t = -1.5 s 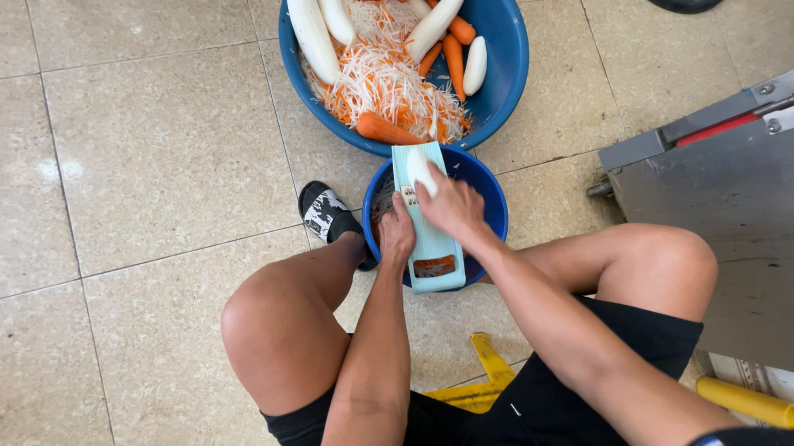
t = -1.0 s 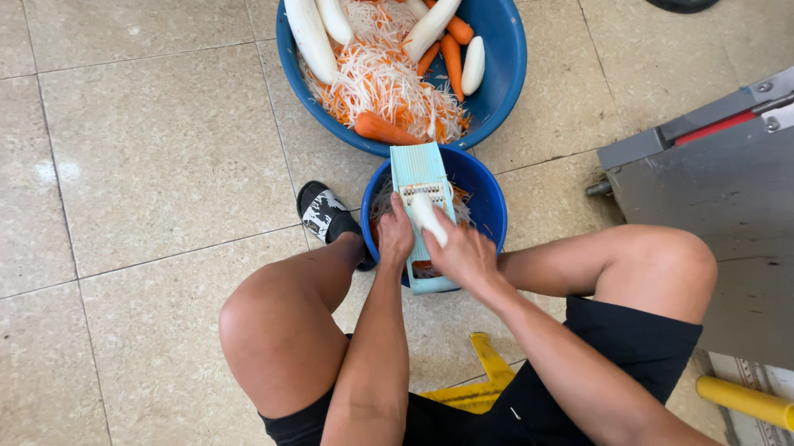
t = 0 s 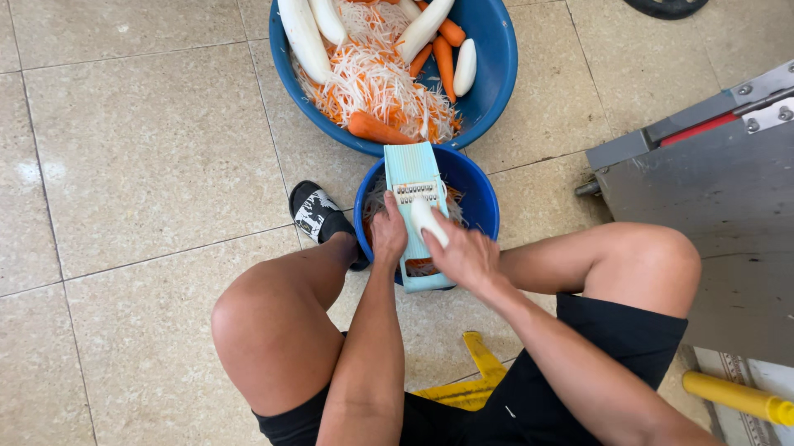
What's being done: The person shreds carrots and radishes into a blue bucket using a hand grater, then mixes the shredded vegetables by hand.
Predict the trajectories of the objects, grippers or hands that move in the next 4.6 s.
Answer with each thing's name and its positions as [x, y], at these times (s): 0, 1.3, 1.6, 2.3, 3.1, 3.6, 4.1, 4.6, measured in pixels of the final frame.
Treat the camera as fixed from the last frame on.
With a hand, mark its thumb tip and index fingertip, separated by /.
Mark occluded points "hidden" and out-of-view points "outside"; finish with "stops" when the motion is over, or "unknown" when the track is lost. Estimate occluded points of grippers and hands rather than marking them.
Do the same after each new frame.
light blue hand grater: [418, 216] [394, 199] [406, 209] [416, 217] stops
white radish piece: [427, 221] hidden [481, 206] [440, 205] [407, 160] [407, 156] [405, 152] [408, 164]
left hand: [388, 192]/[402, 212] [374, 170]/[385, 173] [374, 183]/[381, 204] [384, 190]/[394, 207] [387, 190]/[399, 212] stops
right hand: [425, 234]/[432, 208] [415, 260]/[422, 248] [479, 195]/[481, 216] [434, 205]/[442, 198] [407, 177]/[419, 143] [405, 171]/[419, 135] [405, 167]/[418, 137] [407, 181]/[418, 148]

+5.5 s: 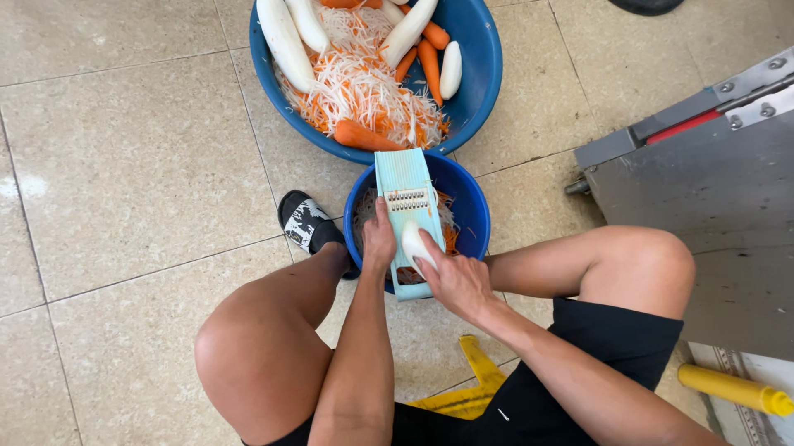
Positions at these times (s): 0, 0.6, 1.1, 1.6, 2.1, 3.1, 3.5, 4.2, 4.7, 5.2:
white radish piece: [417, 245] [413, 197] [418, 215] [421, 229] [418, 240] [420, 234] [403, 153] [419, 230] [420, 211] [413, 173]
right hand: [421, 264]/[424, 230] [416, 215]/[425, 184] [421, 236]/[428, 206] [426, 247]/[431, 218] [424, 249]/[428, 222] [425, 249]/[428, 225] [407, 160]/[412, 143] [423, 243]/[426, 222] [424, 218]/[429, 202] [414, 186]/[419, 169]

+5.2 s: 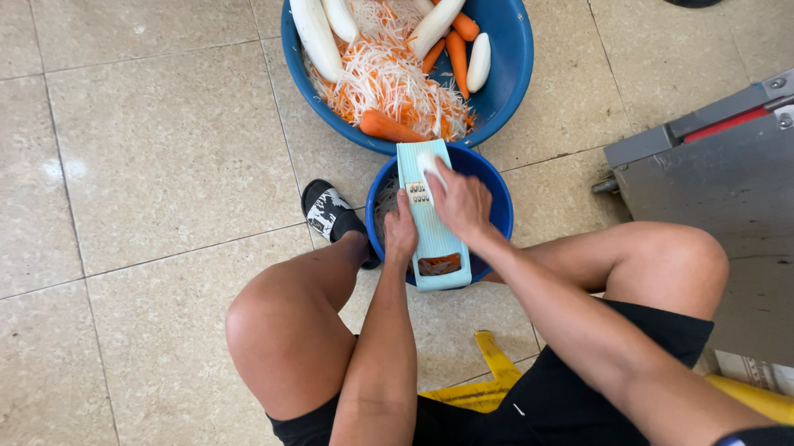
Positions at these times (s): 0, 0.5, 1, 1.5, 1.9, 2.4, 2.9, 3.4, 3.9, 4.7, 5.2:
white radish piece: [428, 167] [420, 150] [412, 139] [439, 226] [425, 150] [422, 136] [424, 135] [424, 145] [433, 179] [432, 155] [430, 124]
right hand: [429, 180]/[434, 163] [427, 158]/[428, 145] [417, 137]/[419, 125] [449, 242]/[450, 226] [429, 155]/[431, 138] [426, 141]/[429, 127] [428, 144]/[431, 138] [426, 155]/[429, 146] [438, 189]/[439, 185] [435, 162]/[438, 163] [434, 130]/[437, 132]

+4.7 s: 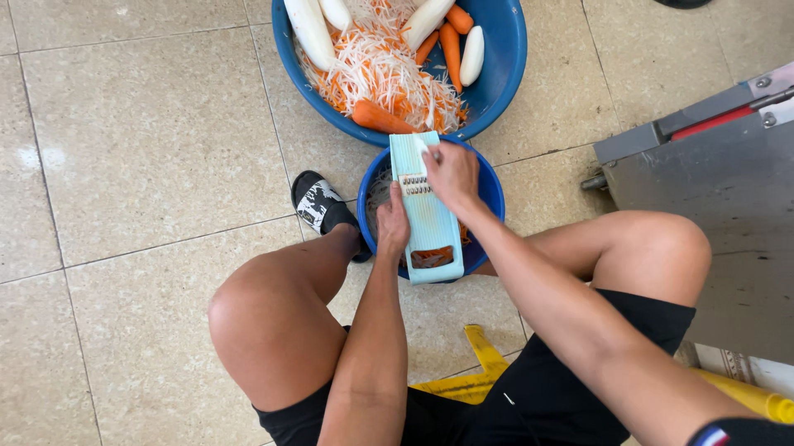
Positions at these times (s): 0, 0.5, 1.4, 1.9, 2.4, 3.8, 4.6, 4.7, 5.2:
light blue hand grater: [427, 208] [426, 206] [426, 204] [426, 204] [428, 204] [448, 121] [420, 63] [408, 58] [406, 61]
white radish piece: [422, 147] [420, 116] [439, 217] [438, 202] [436, 186] hidden hidden hidden hidden
handful of shredded radish and carrot: hidden hidden hidden hidden hidden [415, 219] [435, 208] [435, 205] [430, 199]
left hand: [393, 181]/[409, 200] [395, 182]/[409, 200] [396, 180]/[413, 202] [397, 181]/[412, 203] [395, 178]/[412, 199] [437, 73]/[434, 101] [391, 4]/[392, 45] outside/[379, 39] outside/[375, 23]
right hand: [425, 154]/[428, 156] [423, 122]/[427, 125] [443, 219]/[442, 215] [446, 218]/[445, 215] [440, 191]/[439, 185] [429, 211]/[436, 170] [420, 246]/[398, 193] [414, 238]/[402, 190] [421, 221]/[417, 175]

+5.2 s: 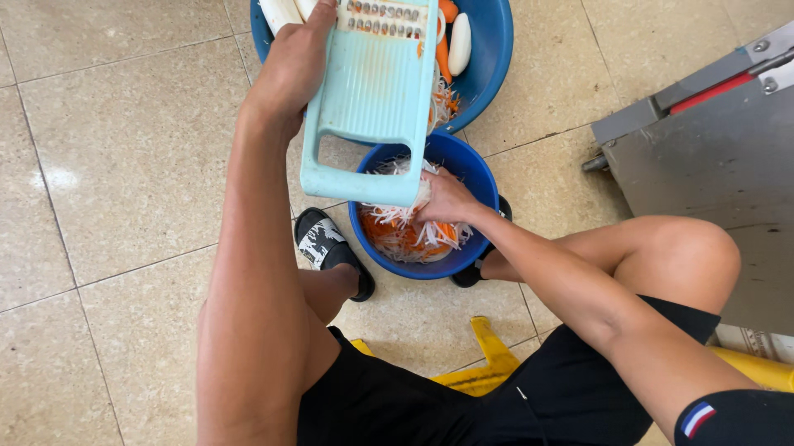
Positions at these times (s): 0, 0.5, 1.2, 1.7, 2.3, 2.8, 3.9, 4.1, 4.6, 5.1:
light blue hand grater: [375, 74] [348, 64] [372, 35] [366, 60] [338, 74] [351, 49] [348, 39] [358, 54] [363, 58] [302, 30]
handful of shredded radish and carrot: [419, 208] [448, 207] [449, 80] [440, 58] stops
short peeled white radish: [459, 43] [459, 43] [459, 43] [459, 43] [470, 71] [479, 95] [389, 57] [386, 63] [379, 77] [372, 91]
small slim carrot: [419, 42] [419, 42] [419, 42] [419, 42] [419, 42] [419, 42] [419, 42] [419, 42] [433, 54] [423, 9]
left hand: [325, 3]/[339, 37] outside/[318, 12] outside/[343, 27] [309, 8]/[337, 64] [280, 26]/[310, 81] outside/[325, 57] outside/[324, 29] [296, 8]/[332, 61] [300, 12]/[332, 55] outside/[243, 2]
right hand: [418, 226]/[411, 178] [453, 209]/[445, 161] [425, 97]/[445, 77] [451, 81]/[470, 69] [468, 68]/[478, 52] [468, 112]/[469, 94] [367, 77]/[369, 77] [416, 57]/[416, 59] [422, 74]/[422, 72] [400, 38]/[414, 23]

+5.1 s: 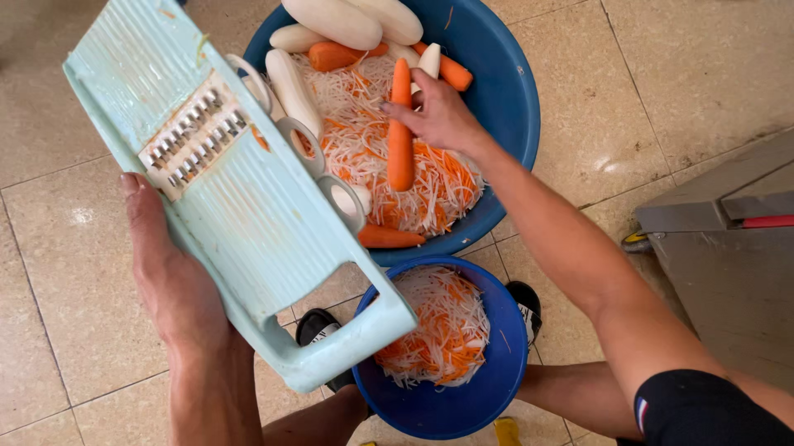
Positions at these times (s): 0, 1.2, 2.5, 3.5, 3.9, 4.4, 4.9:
light blue hand grater: [233, 192] [254, 209] [264, 201] [282, 190] [209, 207] [275, 204] [284, 216]
small slim carrot: [401, 124] [325, 141] stops
long tapered white radish: [426, 71] [427, 87] [433, 220] stops
long tapered carrot: [444, 96] [444, 96] [444, 96] [428, 67] [384, 221] [408, 202] [408, 202]
blunt-ended carrot: [452, 72] [452, 72] [452, 72] [452, 72] [452, 72] [452, 72] [440, 50]
left hand: [140, 189]/[152, 164] [144, 208]/[204, 194] [152, 215]/[207, 177] [169, 186]/[215, 162] [99, 227]/[99, 168] [170, 205]/[217, 168] [177, 218]/[219, 222]
right hand: [387, 107]/[405, 82] [411, 112]/[440, 102] [434, 145]/[434, 139] [424, 97]/[438, 52] [412, 213]/[389, 183] [436, 116]/[440, 97] [443, 96]/[467, 80]

